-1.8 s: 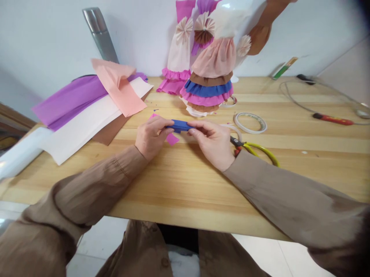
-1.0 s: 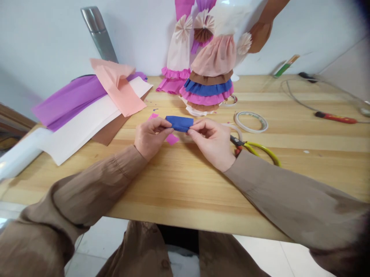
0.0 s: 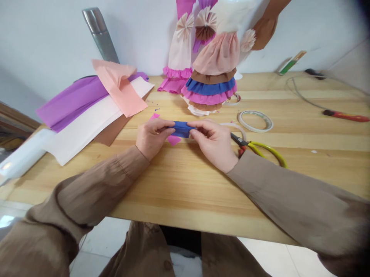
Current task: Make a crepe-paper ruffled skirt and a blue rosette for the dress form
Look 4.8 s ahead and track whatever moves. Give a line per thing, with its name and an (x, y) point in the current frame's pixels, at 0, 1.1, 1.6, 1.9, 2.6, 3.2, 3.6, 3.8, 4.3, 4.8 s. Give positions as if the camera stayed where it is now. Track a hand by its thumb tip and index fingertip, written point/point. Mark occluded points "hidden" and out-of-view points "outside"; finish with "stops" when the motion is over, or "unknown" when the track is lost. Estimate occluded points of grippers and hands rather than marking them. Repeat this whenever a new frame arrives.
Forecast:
right hand: (190, 131)/(185, 125) (190, 132)/(193, 133) (191, 131)/(189, 127) (191, 130)/(187, 129) (191, 131)/(190, 132) (192, 131)/(191, 132) (191, 131)/(189, 128) (191, 131)/(187, 127) (191, 130)/(185, 126) (191, 131)/(189, 130)

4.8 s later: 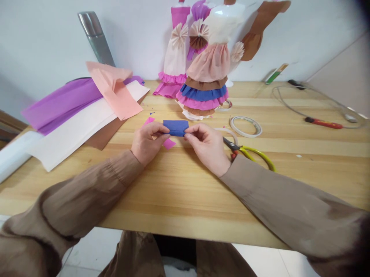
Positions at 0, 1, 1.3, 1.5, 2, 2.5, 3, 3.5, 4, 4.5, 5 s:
blue pleated crepe paper: (176, 128) (175, 132) (176, 131) (177, 132) (176, 132) (175, 132) (175, 134) (177, 137) stops
left hand: (169, 135)/(170, 133) (168, 135)/(171, 133) (168, 134)/(169, 134) (168, 134)/(169, 133) (167, 134)/(168, 132) (167, 134)/(168, 130) (167, 134)/(169, 133) (168, 135)/(169, 135) (170, 137)/(170, 137) (181, 146)/(179, 130) (180, 143)/(180, 137)
right hand: (185, 135)/(183, 134) (185, 135)/(181, 134) (184, 136)/(182, 135) (184, 136)/(182, 136) (185, 136)/(180, 134) (185, 135)/(181, 133) (184, 136)/(182, 136) (185, 138)/(184, 139) (184, 139)/(183, 129) stops

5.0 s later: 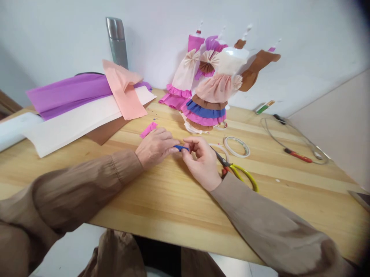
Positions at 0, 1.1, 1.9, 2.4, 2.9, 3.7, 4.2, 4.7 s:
left hand: (181, 150)/(180, 145) (180, 147)/(172, 153) (181, 154)/(176, 151) (179, 155)/(181, 141) (177, 151)/(180, 153) (180, 156)/(177, 161) (181, 171)/(185, 148) (178, 155)/(177, 157)
right hand: (184, 149)/(183, 142) (179, 150)/(179, 147) (181, 151)/(183, 153) (182, 152)/(183, 154) (179, 154)/(178, 146) (177, 155)/(178, 152) (180, 152)/(182, 154) (179, 152)/(181, 153)

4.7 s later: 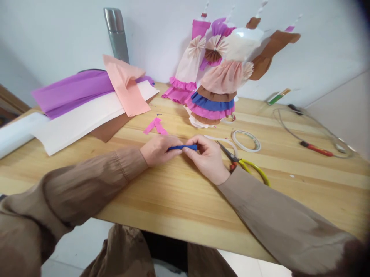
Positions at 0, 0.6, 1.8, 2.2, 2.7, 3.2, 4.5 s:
blue pleated crepe paper: (182, 147) (182, 147) (184, 143) (182, 146) (167, 123) (176, 135) (163, 121)
narrow magenta paper strip: (158, 125) (158, 125) (158, 125) (158, 125) (169, 139) (185, 141) (186, 151)
left hand: (182, 151)/(182, 153) (181, 149)/(177, 156) (184, 150)/(183, 131) (177, 144)/(178, 147) (167, 125)/(169, 131) (175, 137)/(172, 145) (163, 125)/(166, 130)
right hand: (183, 147)/(186, 149) (182, 149)/(184, 152) (189, 145)/(187, 148) (183, 148)/(180, 144) (178, 151)/(172, 151) (191, 143)/(183, 143) (202, 130)/(199, 131)

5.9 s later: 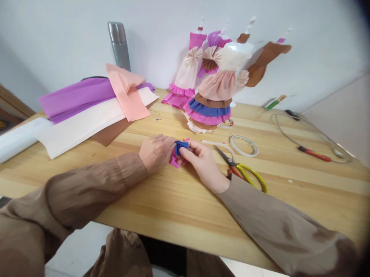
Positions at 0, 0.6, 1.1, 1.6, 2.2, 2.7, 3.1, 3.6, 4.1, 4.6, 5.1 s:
left hand: (174, 144)/(174, 146) (174, 143)/(174, 146) (174, 143)/(174, 146) (179, 150)/(176, 151) (180, 147)/(184, 147) (181, 145)/(179, 158) (185, 146)/(179, 156) (184, 144)/(179, 154) (183, 140)/(177, 154) (179, 137)/(177, 152) (175, 135)/(175, 148)
right hand: (177, 148)/(180, 153) (174, 153)/(177, 152) (183, 145)/(180, 142) (177, 147)/(182, 146) stops

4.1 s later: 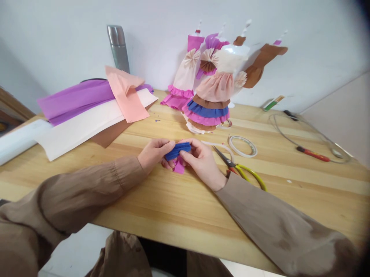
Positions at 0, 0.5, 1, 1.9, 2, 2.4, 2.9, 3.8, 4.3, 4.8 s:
blue pleated crepe paper: (177, 150) (176, 149) (176, 146) (176, 143) (176, 143) (176, 143) (174, 145) (178, 146) stops
left hand: (182, 142)/(176, 155) (178, 138)/(175, 153) (174, 136)/(174, 149) (177, 140)/(175, 138) (177, 140)/(175, 138) (175, 138)/(174, 140) (172, 139)/(172, 140) (183, 144)/(179, 149) (182, 141)/(177, 154) (183, 145)/(177, 157)
right hand: (179, 152)/(179, 146) (180, 154)/(181, 149) (177, 151)/(180, 148) (180, 150)/(182, 153) (180, 150)/(183, 152) (181, 150)/(184, 138) (178, 153)/(179, 139) (182, 150)/(187, 149) (181, 151)/(183, 142) (181, 149)/(183, 138)

